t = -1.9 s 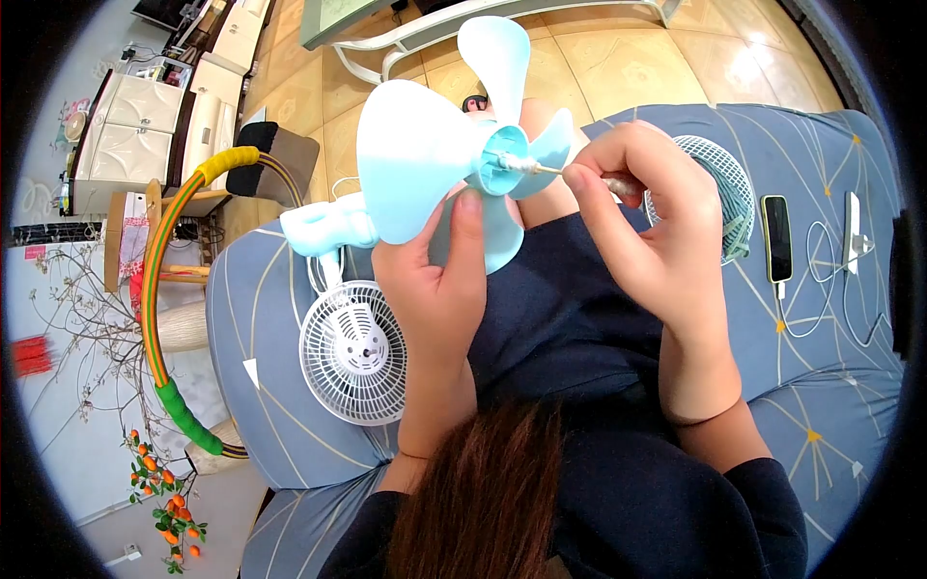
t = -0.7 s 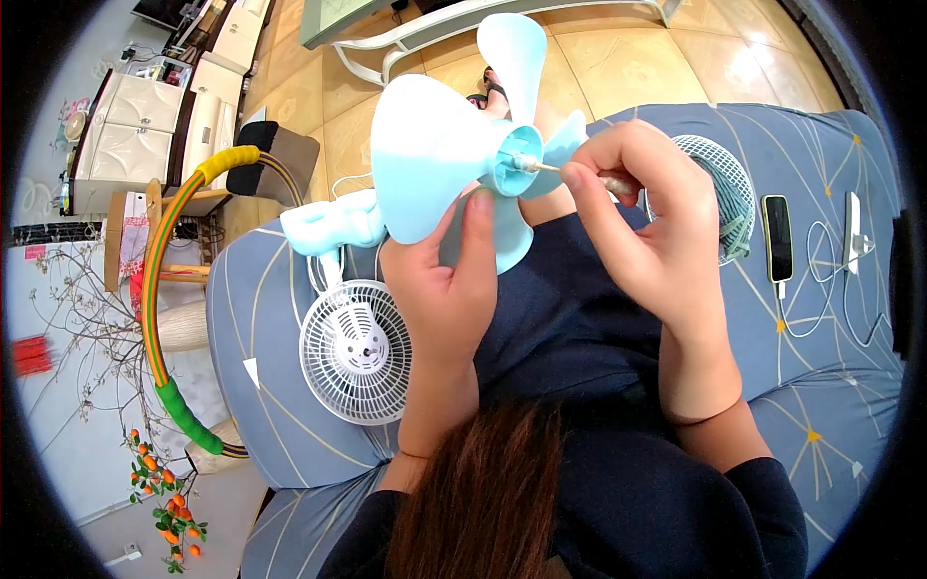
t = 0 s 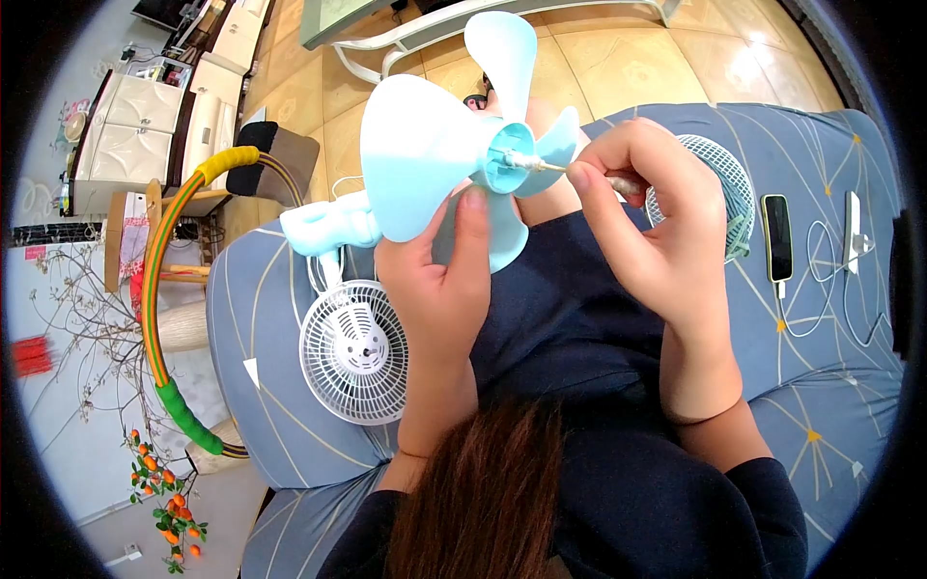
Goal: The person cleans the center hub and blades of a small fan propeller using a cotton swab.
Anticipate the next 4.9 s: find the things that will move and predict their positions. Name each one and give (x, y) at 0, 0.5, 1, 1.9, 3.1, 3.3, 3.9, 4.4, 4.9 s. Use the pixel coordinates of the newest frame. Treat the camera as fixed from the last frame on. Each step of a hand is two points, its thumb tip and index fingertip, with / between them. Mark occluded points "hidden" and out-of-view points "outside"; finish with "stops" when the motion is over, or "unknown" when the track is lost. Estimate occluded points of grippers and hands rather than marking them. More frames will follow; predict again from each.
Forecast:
light blue fan propeller: (497, 155) (501, 156) (504, 159) (484, 150) (488, 162) (489, 163) (515, 171) (509, 171) (489, 183)
cotton swab: (566, 171) hidden hidden (611, 147) (563, 161) (564, 161) (578, 170) (578, 173) (567, 164)
left hand: (480, 193)/(471, 176) (483, 194)/(472, 175) (482, 196)/(475, 177) (456, 184)/(455, 161) (470, 195)/(465, 167) (471, 196)/(465, 167) (494, 202)/(480, 170) (488, 195)/(421, 135) (478, 198)/(373, 115)

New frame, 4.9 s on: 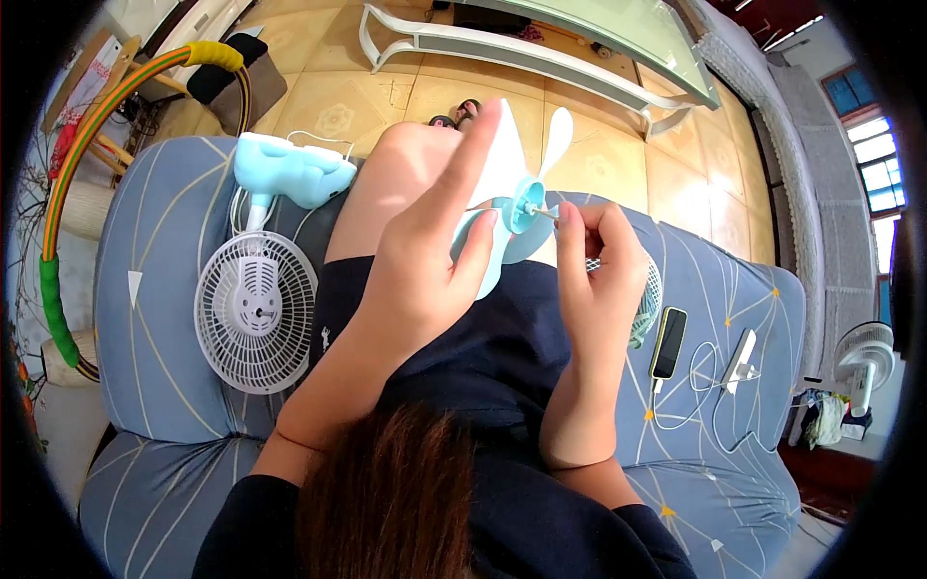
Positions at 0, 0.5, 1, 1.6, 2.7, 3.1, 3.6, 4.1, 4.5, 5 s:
light blue fan propeller: (521, 204) (526, 202) (528, 205) (530, 203) (532, 209) (535, 211) (536, 212) (538, 216) (527, 207) (538, 213)
cotton swab: (561, 219) (563, 218) (562, 212) (565, 211) (585, 224) (602, 218) (589, 223) (569, 218) (594, 224) (594, 223)
left hand: (488, 210)/(479, 98) (486, 205)/(502, 111) (483, 212)/(532, 169) (483, 208)/(518, 162) (479, 211)/(505, 168) (477, 213)/(514, 170) (479, 215)/(523, 170) (484, 218)/(530, 172) (476, 212)/(517, 165) (480, 216)/(524, 170)
right hand: (560, 213)/(571, 233) (542, 211)/(558, 220) (540, 209)/(552, 214) (539, 212)/(553, 210) (569, 220)/(579, 223) (584, 213)/(594, 218) (571, 218)/(583, 226) (550, 218)/(563, 220) (573, 219)/(586, 227) (573, 215)/(584, 227)

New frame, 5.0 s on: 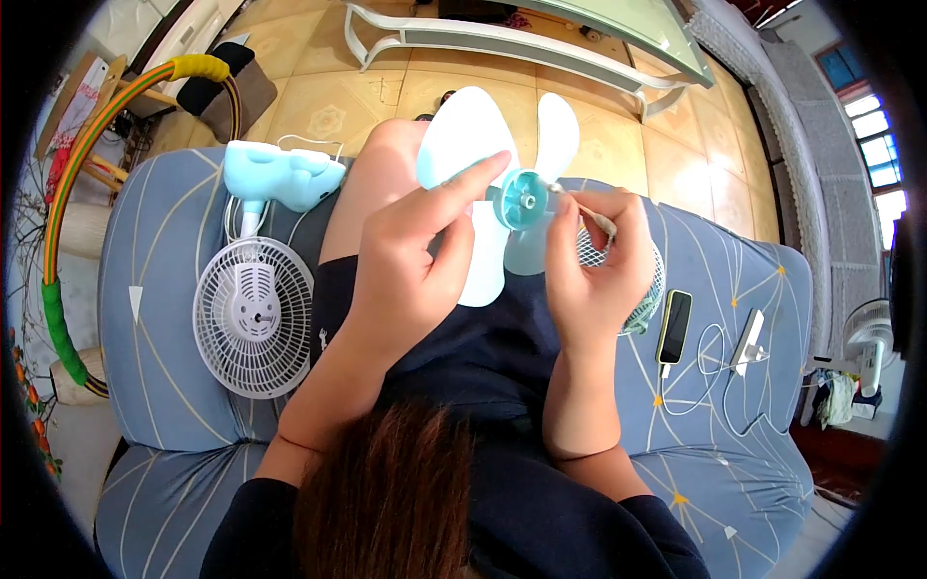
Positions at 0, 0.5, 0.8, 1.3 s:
cotton swab: (582, 207) (561, 206) (572, 209) (569, 211)

